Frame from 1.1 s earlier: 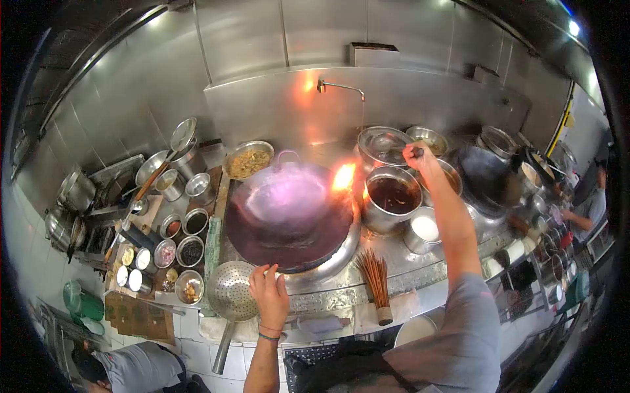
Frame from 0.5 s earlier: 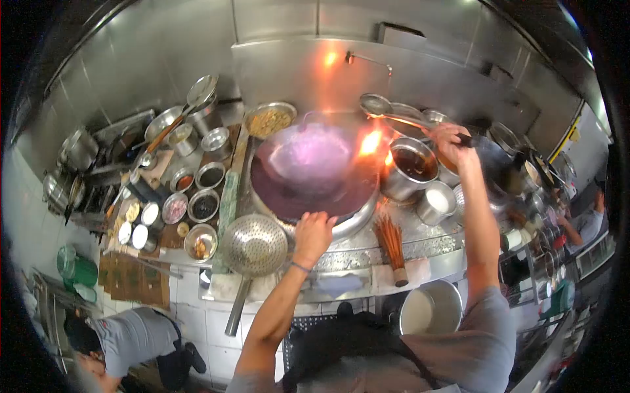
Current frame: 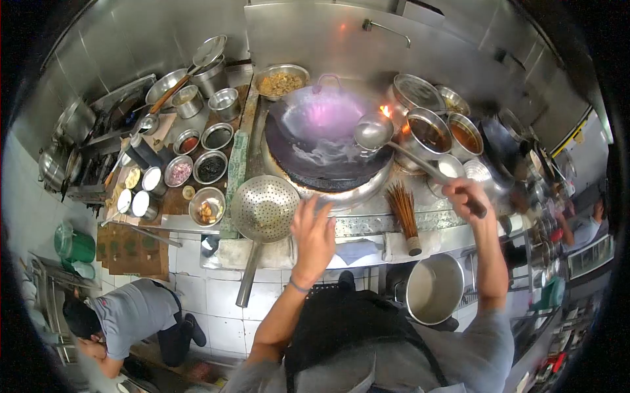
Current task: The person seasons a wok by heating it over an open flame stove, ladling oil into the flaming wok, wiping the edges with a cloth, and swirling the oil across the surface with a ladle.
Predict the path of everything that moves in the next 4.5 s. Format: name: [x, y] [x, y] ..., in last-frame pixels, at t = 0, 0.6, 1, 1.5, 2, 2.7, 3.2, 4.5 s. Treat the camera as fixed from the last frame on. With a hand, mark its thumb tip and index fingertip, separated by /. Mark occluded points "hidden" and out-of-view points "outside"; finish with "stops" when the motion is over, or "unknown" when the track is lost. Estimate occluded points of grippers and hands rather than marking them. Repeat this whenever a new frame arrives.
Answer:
long-handled steel ladle: [411, 158] [438, 101] [439, 105] [442, 83] [422, 134] [417, 187] [423, 196] [419, 198]
left hand: [333, 220]/[331, 206] [282, 254]/[279, 247] [279, 290]/[276, 284] [275, 275]/[272, 270] [276, 271]/[275, 266] [329, 206]/[316, 186] [340, 183]/[344, 177] [334, 186]/[336, 183]
right hand: [453, 181]/[441, 181] [448, 126]/[447, 129] [445, 101]/[445, 104] [463, 86]/[453, 87] [460, 142]/[444, 145] [476, 214]/[451, 212] [487, 236]/[462, 229] [484, 248]/[462, 239]

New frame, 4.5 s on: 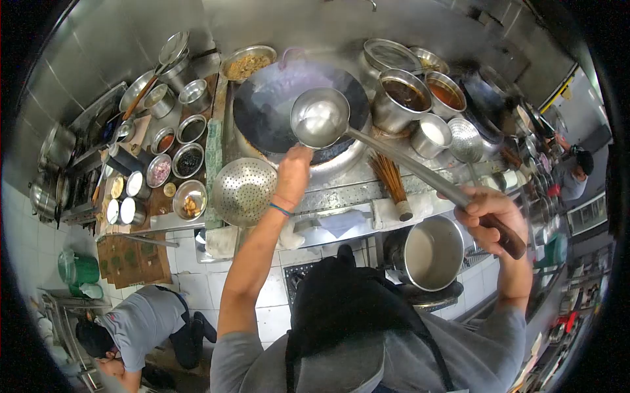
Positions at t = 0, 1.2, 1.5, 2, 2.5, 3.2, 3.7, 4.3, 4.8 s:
long-handled steel ladle: [392, 156] [373, 108] [345, 92] [325, 77] [317, 78] [315, 81] [314, 79] [316, 75] [338, 71]
left hand: [308, 158]/[309, 154] [324, 159]/[319, 149] [336, 134]/[325, 140] [334, 140]/[324, 151] [331, 145]/[325, 154] [329, 148]/[325, 156] [329, 147]/[324, 155] [329, 145]/[323, 155] [327, 149]/[318, 159]
right hand: [475, 205]/[448, 197] [419, 201]/[413, 171] [369, 132]/[372, 116] [335, 93]/[339, 91] [329, 98]/[330, 89] [327, 104]/[330, 94] [330, 99]/[331, 90] [329, 97]/[329, 88] [350, 94]/[353, 85]

